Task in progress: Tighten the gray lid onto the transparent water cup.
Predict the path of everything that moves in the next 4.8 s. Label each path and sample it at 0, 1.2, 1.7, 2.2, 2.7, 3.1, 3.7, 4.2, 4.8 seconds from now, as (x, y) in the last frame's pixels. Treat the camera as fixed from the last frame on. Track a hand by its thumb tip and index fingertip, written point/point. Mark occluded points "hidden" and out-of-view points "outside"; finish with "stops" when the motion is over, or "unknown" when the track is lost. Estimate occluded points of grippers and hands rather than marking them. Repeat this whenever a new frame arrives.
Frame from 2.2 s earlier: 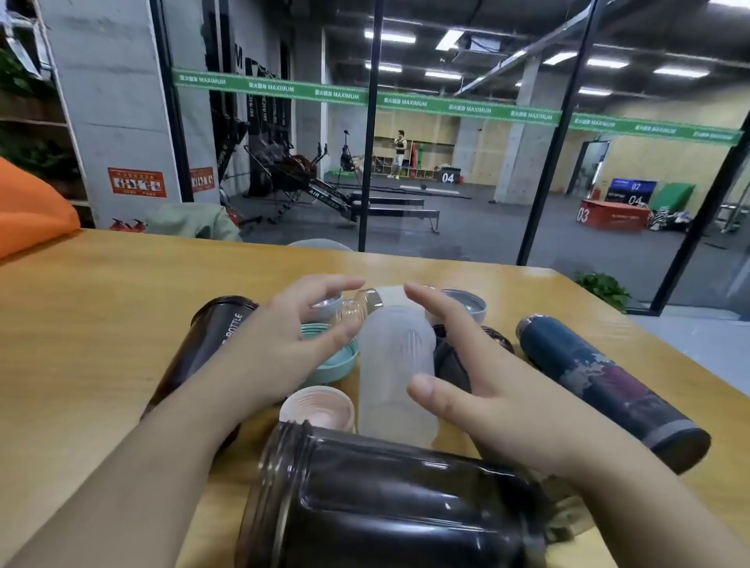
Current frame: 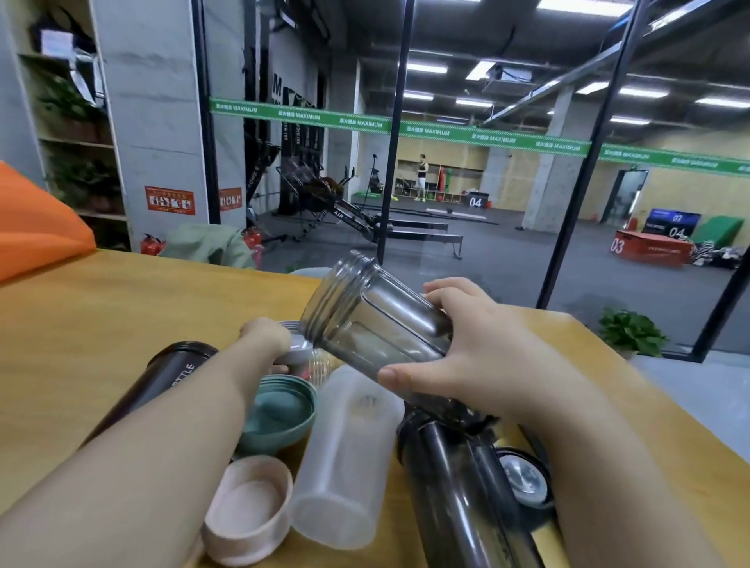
smoky transparent MYPROTEIN shaker cup: (398, 337) (427, 300) (411, 306) (410, 307) (409, 299) (420, 300) (420, 308) (419, 327) (420, 312)
gray lid with pink flip cap: (293, 345) (344, 231) (344, 233) (343, 238) (334, 243) (340, 242) (348, 250) (352, 258) (350, 257)
left hand: (281, 341)/(277, 339) (353, 277)/(339, 200) (346, 224)/(342, 219) (363, 234)/(363, 230) (364, 240)/(351, 227) (365, 246)/(346, 216) (381, 259)/(348, 225) (369, 282)/(364, 235) (376, 270)/(351, 228)
right hand: (373, 370)/(407, 297) (405, 333)/(439, 263) (385, 339)/(429, 267) (387, 353)/(416, 243) (386, 350)/(402, 235) (398, 356)/(413, 246) (392, 360)/(411, 248) (398, 365)/(401, 273) (393, 365)/(408, 252)

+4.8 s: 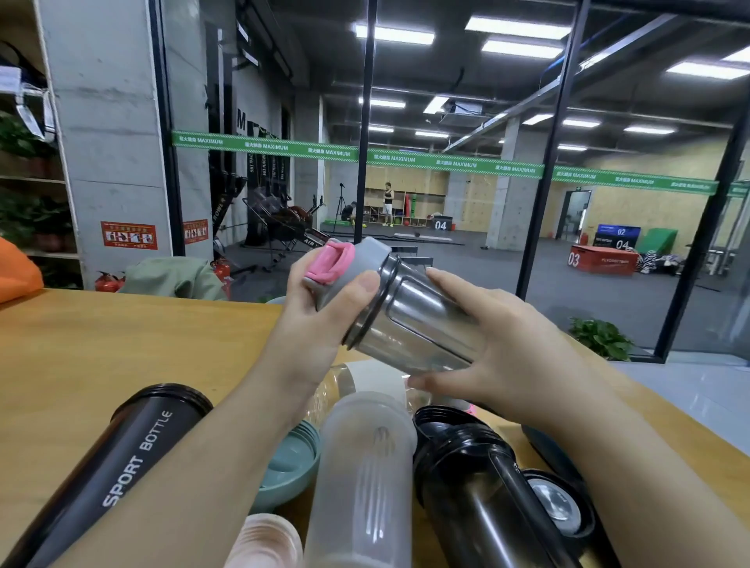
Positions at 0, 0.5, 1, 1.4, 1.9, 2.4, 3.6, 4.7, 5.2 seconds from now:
smoky transparent MYPROTEIN shaker cup: (436, 328) (432, 329) (445, 342) (452, 342) (443, 321) (457, 327) (445, 304) (438, 307) (441, 299)
gray lid with pink flip cap: (352, 273) (349, 278) (370, 280) (371, 276) (358, 276) (370, 299) (323, 305) (320, 290) (323, 279)
left hand: (384, 285)/(349, 243) (369, 262)/(346, 245) (380, 278)/(349, 245) (399, 302)/(369, 244) (379, 271)/(357, 257) (382, 272)/(355, 285) (349, 255)/(356, 274) (349, 296)/(331, 231) (354, 281)/(335, 220)
right hand: (408, 390)/(412, 265) (406, 388)/(419, 274) (427, 380)/(422, 285) (435, 377)/(429, 291) (410, 378)/(419, 257) (441, 388)/(429, 266) (505, 292)/(483, 278) (493, 273)/(474, 314) (503, 264)/(466, 308)

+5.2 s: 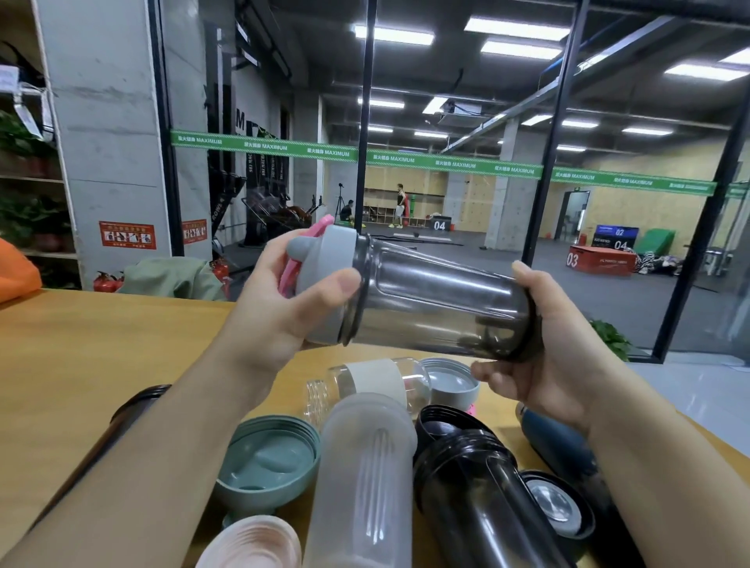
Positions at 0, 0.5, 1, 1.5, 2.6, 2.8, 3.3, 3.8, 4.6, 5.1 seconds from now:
smoky transparent MYPROTEIN shaker cup: (443, 301) (432, 319) (438, 319) (437, 323) (432, 316) (436, 317) (432, 310) (443, 321) (434, 307) (442, 319)
gray lid with pink flip cap: (325, 281) (324, 318) (334, 304) (331, 308) (322, 299) (325, 305) (321, 306) (330, 306) (322, 307) (331, 306)
left hand: (357, 283)/(337, 222) (349, 271)/(354, 300) (380, 307)/(346, 262) (371, 302)/(340, 256) (366, 323)/(333, 240) (360, 303)/(340, 260) (358, 289)/(339, 264) (355, 305)/(343, 259) (353, 284)/(342, 270) (358, 305)/(344, 263)
right hand: (504, 266)/(468, 310) (482, 288)/(474, 296) (495, 282)/(469, 326) (484, 290)/(470, 328) (489, 286)/(464, 328) (469, 308)/(475, 280) (492, 305)/(470, 285) (512, 276)/(479, 324) (502, 298)/(477, 281) (514, 281)/(483, 353)

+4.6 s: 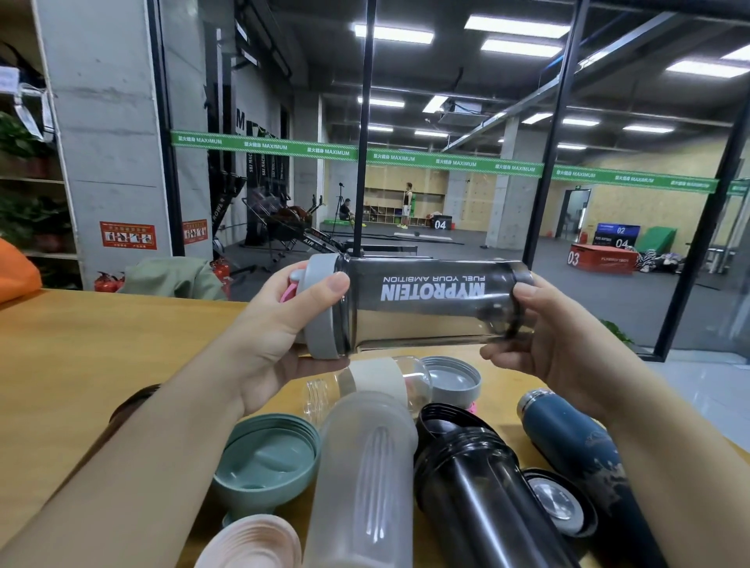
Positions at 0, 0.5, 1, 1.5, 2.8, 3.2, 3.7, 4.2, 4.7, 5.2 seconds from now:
smoky transparent MYPROTEIN shaker cup: (434, 305) (442, 317) (431, 318) (426, 310) (426, 302) (427, 308) (412, 302) (418, 315) (419, 309) (417, 304)
gray lid with pink flip cap: (321, 305) (330, 304) (322, 312) (314, 308) (309, 301) (314, 292) (299, 299) (309, 296) (308, 292) (298, 303)
left hand: (351, 281)/(341, 268) (356, 302)/(342, 260) (350, 286)/(347, 277) (341, 279)/(341, 279) (335, 277)/(334, 262) (343, 292)/(331, 246) (334, 264)/(329, 265) (338, 288)/(330, 255) (342, 278)/(334, 253) (323, 264)/(337, 281)
right hand: (502, 294)/(477, 278) (514, 277)/(484, 351) (471, 297)/(474, 274) (486, 299)/(469, 289) (499, 276)/(473, 285) (505, 273)/(465, 339) (462, 330)/(476, 246) (484, 279)/(462, 339) (472, 283)/(460, 291) (467, 324)/(477, 244)

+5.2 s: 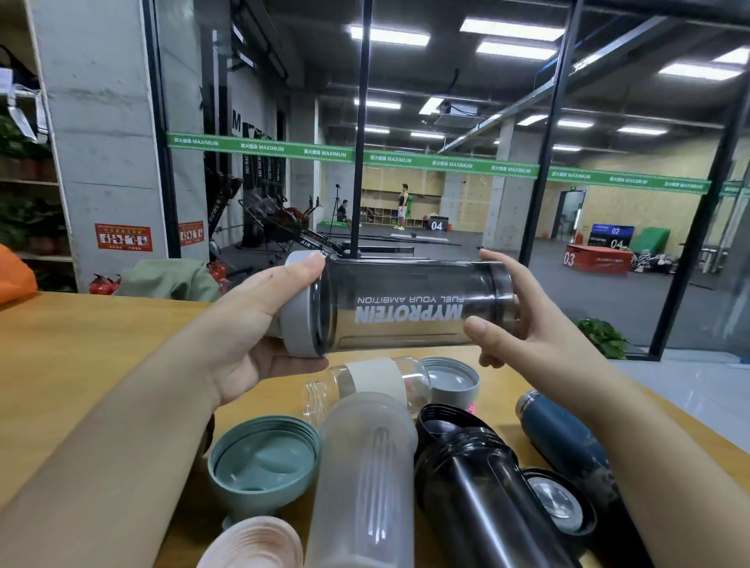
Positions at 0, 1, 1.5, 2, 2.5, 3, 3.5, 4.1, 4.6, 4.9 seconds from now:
smoky transparent MYPROTEIN shaker cup: (417, 305) (428, 299) (430, 313) (444, 325) (446, 329) (451, 305) (451, 317) (439, 312) (465, 321) (514, 331)
gray lid with pink flip cap: (299, 305) (314, 286) (324, 303) (344, 291) (351, 282) (341, 296) (350, 292) (357, 274) (408, 297) (468, 299)
left hand: (324, 265)/(337, 282) (349, 272)/(335, 243) (358, 278)/(349, 267) (382, 318)/(351, 233) (402, 315)/(360, 219) (389, 276)/(354, 252) (387, 310)/(346, 238) (411, 302)/(356, 210) (442, 353)/(387, 199) (424, 377)/(383, 273)
right hand: (467, 324)/(476, 245) (474, 267)/(467, 262) (489, 279)/(476, 288) (492, 298)/(475, 345) (488, 297)/(458, 334) (528, 273)/(497, 273) (509, 287)/(487, 320) (462, 317)/(487, 245) (434, 366)/(451, 275) (474, 355)/(497, 284)

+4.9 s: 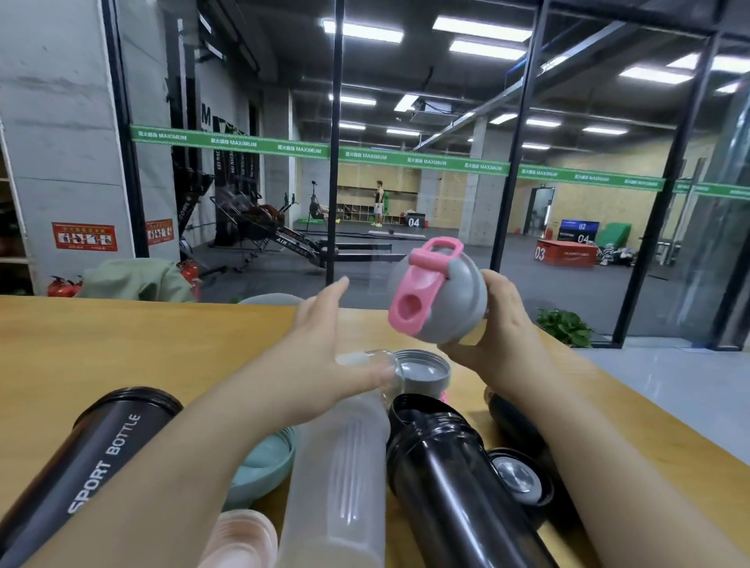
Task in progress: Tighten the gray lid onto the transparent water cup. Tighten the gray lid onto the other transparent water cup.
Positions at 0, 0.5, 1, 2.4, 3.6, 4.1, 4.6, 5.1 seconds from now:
gray lid with pink flip cap: (436, 293) (467, 261) (478, 271) (485, 282) stops
tall dark transparent shaker cup: (457, 497) (457, 497) (457, 497) outside (547, 531) (546, 446) (549, 432) (540, 420)
left hand: (393, 367)/(354, 268) (369, 396)/(360, 349) (369, 394)/(353, 362) (275, 401)/(265, 372) (366, 359)/(370, 330) (382, 343)/(388, 328) (408, 339)/(389, 348) (387, 355)/(387, 346)
right hand: (442, 346)/(463, 278) (451, 310)/(491, 284) (454, 320)/(500, 306) (400, 405)/(451, 383) (458, 419)/(479, 370) (489, 369)/(481, 395) (500, 362)/(484, 383) (493, 355)/(476, 377)

